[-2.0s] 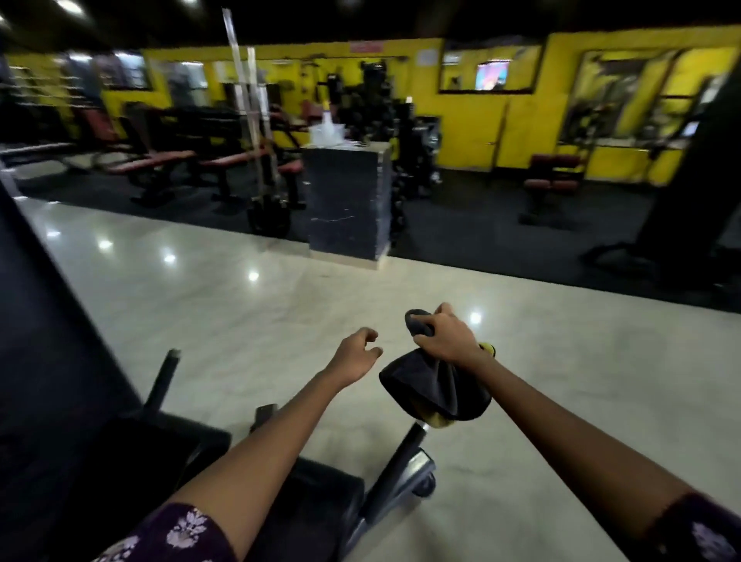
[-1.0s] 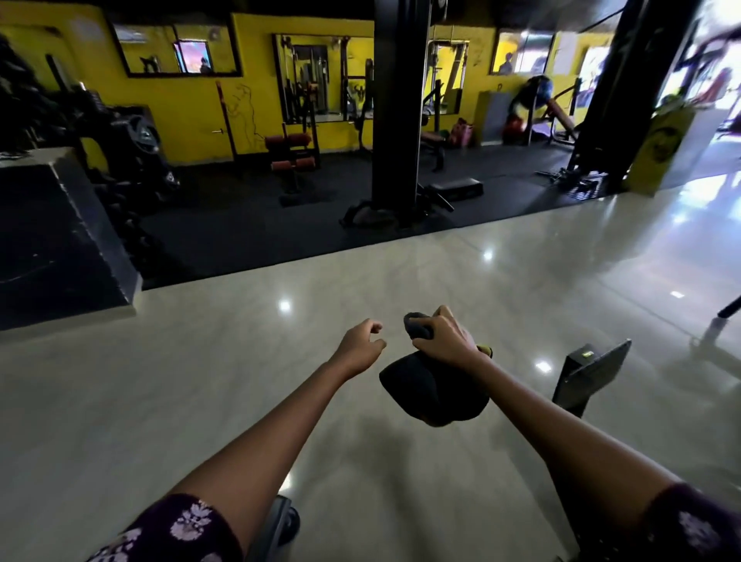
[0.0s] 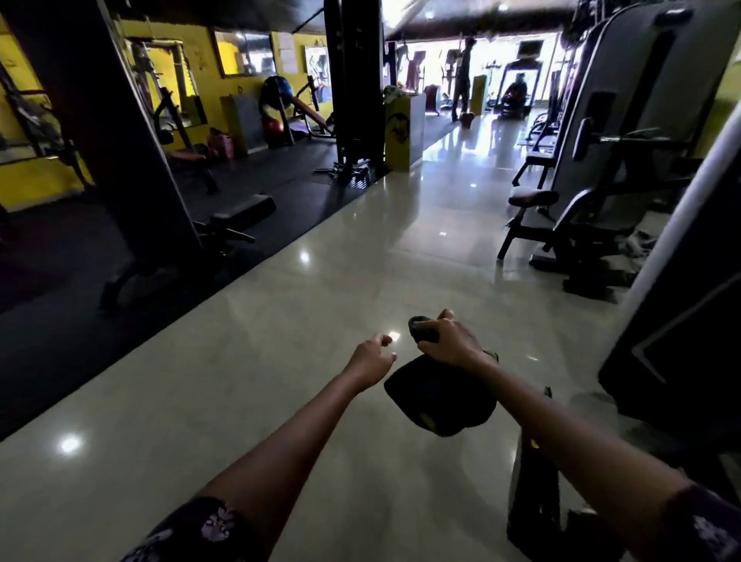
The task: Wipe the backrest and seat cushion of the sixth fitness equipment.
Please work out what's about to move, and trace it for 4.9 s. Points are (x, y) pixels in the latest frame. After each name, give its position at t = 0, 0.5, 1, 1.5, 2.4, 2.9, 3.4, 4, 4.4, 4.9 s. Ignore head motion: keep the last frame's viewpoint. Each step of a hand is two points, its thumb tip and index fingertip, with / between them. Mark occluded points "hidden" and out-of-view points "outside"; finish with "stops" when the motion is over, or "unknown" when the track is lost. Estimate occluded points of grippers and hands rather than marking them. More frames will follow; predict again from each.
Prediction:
dark gray and yellow-green cloth: (441, 387) (483, 288) (542, 258) (633, 279) outside outside outside outside hidden hidden
left hand: (393, 353)/(389, 340) (452, 261)/(450, 256) (523, 227)/(527, 225) (635, 246)/(647, 246) outside outside outside unknown
right hand: (417, 342)/(411, 324) (473, 259)/(471, 248) (543, 232)/(551, 224) (654, 253)/(675, 250) outside outside outside unknown

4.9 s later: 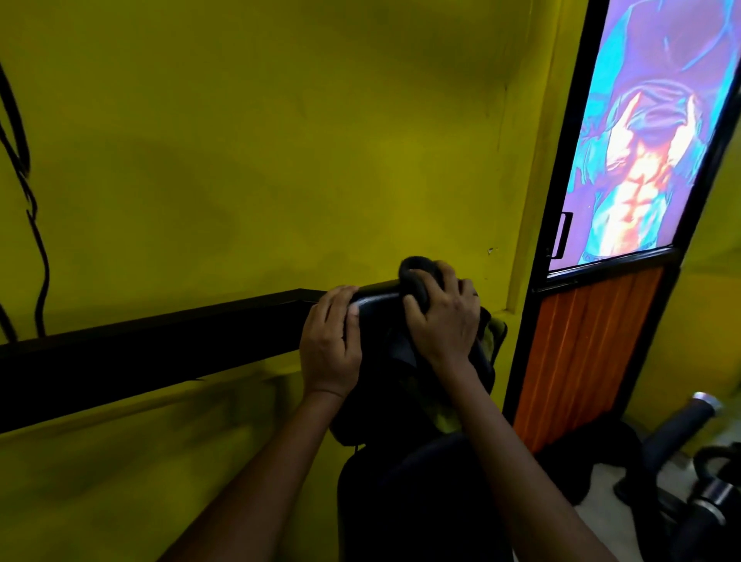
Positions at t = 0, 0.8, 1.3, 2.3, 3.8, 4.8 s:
dark gray and yellow-green cloth: (431, 343) (401, 403) (435, 400) (433, 383) (443, 419) (440, 391)
right hand: (399, 296)/(405, 272) (409, 357)/(437, 339) (457, 350)/(490, 338) (430, 327)/(457, 295) (418, 380)/(432, 331) (454, 342)/(485, 321)

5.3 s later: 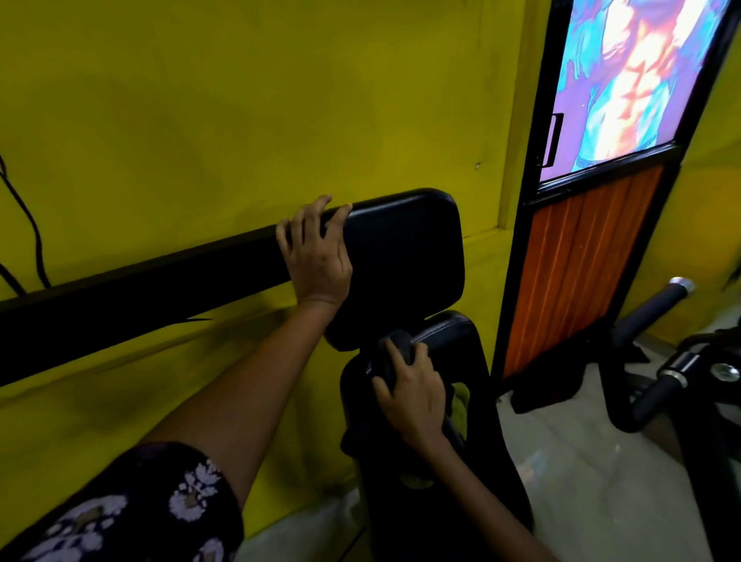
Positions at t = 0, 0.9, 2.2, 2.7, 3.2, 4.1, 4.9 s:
dark gray and yellow-green cloth: (408, 410) (404, 430) (449, 402) (389, 480) (390, 477) (468, 499) (453, 489)
left hand: (333, 224)/(340, 208) (336, 222)/(343, 208) (407, 370)/(415, 340) (404, 374)/(411, 343) (406, 380)/(412, 346) (423, 411)/(434, 363) (427, 413)/(437, 371)
right hand: (375, 380)/(389, 350) (376, 408)/(396, 366) (453, 357)/(477, 342) (392, 442)/(414, 421) (407, 430)/(423, 421) (485, 457)/(505, 459) (466, 449)/(490, 453)

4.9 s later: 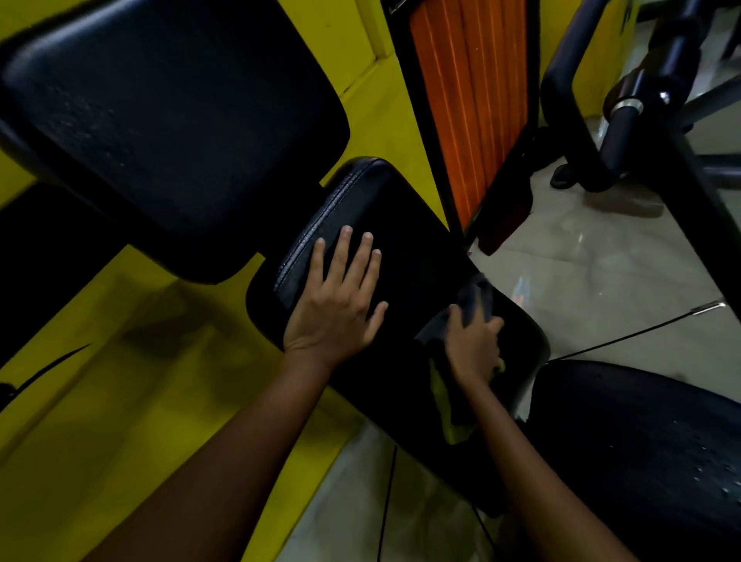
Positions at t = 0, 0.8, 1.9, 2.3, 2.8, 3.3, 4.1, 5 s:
dark gray and yellow-green cloth: (456, 355) (407, 451) (479, 416) (482, 368) (504, 371) (468, 473) (471, 508) (507, 367)
left hand: (382, 296)/(369, 242) (381, 301)/(371, 245) (431, 354)/(436, 299) (443, 347)/(446, 294) (442, 348)/(446, 296) (445, 350)/(450, 297) stops
right hand: (450, 309)/(476, 298) (423, 404)/(449, 394) (479, 365)/(497, 352) (473, 327)/(493, 301) (511, 331)/(536, 326) (485, 413)/(501, 412) (490, 450)/(499, 454) (512, 332)/(536, 323)

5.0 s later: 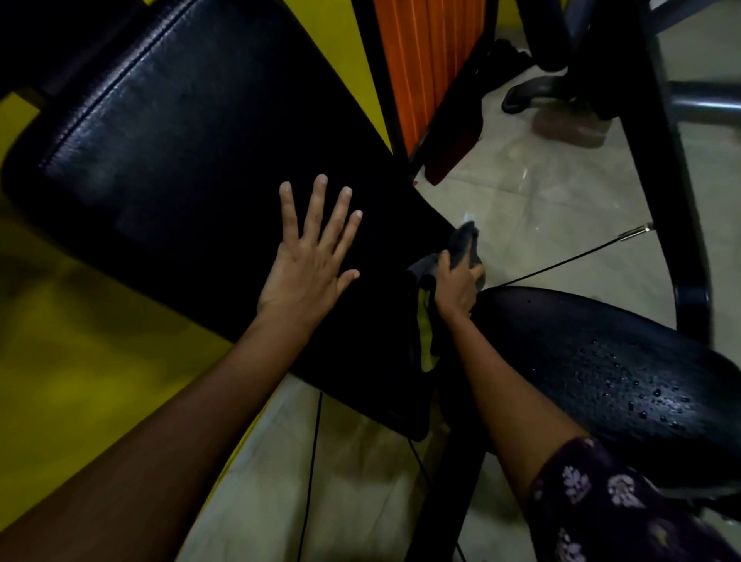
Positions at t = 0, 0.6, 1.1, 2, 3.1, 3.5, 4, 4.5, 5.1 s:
dark gray and yellow-green cloth: (438, 295) (441, 405) outside (732, 391) (627, 320) (572, 304) (530, 313) (487, 367) (510, 360)
left hand: (364, 272)/(369, 207) (370, 278)/(358, 220) (543, 421)/(502, 376) (579, 419)/(535, 441) (577, 415)/(538, 445) stops
right hand: (445, 257)/(471, 247) (432, 355)/(434, 341) (658, 457)/(627, 392) (640, 351)/(617, 313) (566, 310)/(538, 287) (543, 321)/(508, 317) (496, 335)/(463, 328) (475, 418)/(444, 428) (503, 414)/(466, 423)

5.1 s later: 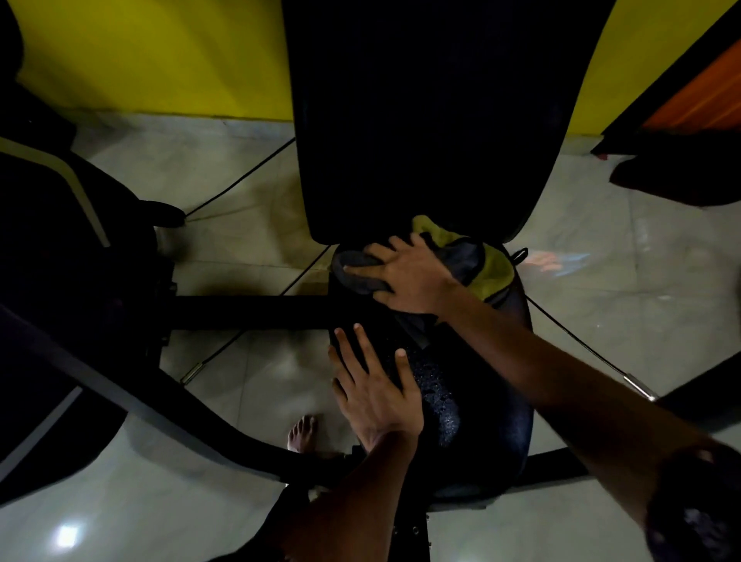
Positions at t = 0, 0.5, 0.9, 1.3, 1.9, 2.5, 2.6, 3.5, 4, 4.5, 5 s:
dark gray and yellow-green cloth: (426, 276) (516, 377) (529, 342) (509, 433) (481, 404) (452, 438) (490, 439) (473, 497) (506, 504) (528, 303) (523, 443)
left hand: (395, 349)/(355, 328) (396, 349)/(355, 326) (398, 349)/(358, 327) (380, 349)/(361, 323) (394, 265)/(412, 250) (393, 262)/(411, 250) (395, 262)/(411, 250) (417, 350)/(412, 310) (459, 355)/(417, 308) stops
right hand: (369, 287)/(344, 255) (470, 360)/(464, 316) (488, 301)/(495, 268) (480, 381)/(494, 341) (423, 353)/(442, 320) (412, 434)/(404, 381) (457, 386)/(465, 338) (440, 448)/(457, 402) (517, 481)/(533, 427) (507, 255)/(504, 234) (524, 395)/(545, 374)

